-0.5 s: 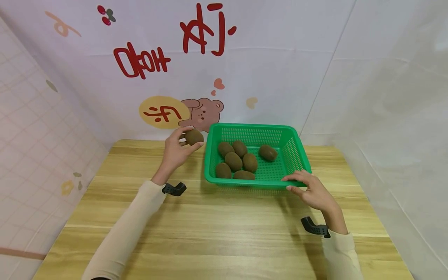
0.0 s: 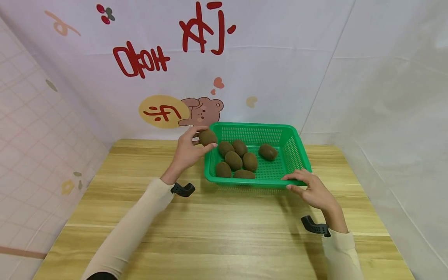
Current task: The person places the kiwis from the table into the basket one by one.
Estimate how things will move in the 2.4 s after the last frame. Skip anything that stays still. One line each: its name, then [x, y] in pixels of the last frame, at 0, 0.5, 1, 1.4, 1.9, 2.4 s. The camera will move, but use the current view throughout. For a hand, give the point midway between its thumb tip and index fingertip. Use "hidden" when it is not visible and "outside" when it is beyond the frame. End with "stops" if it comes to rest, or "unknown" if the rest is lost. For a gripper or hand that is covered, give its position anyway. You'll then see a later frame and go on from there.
brown kiwi: [208, 138] [221, 141] [234, 142] [243, 147] [252, 153] [279, 163]
left hand: [212, 136] [226, 139] [240, 141] [250, 147] [258, 153] [254, 151]

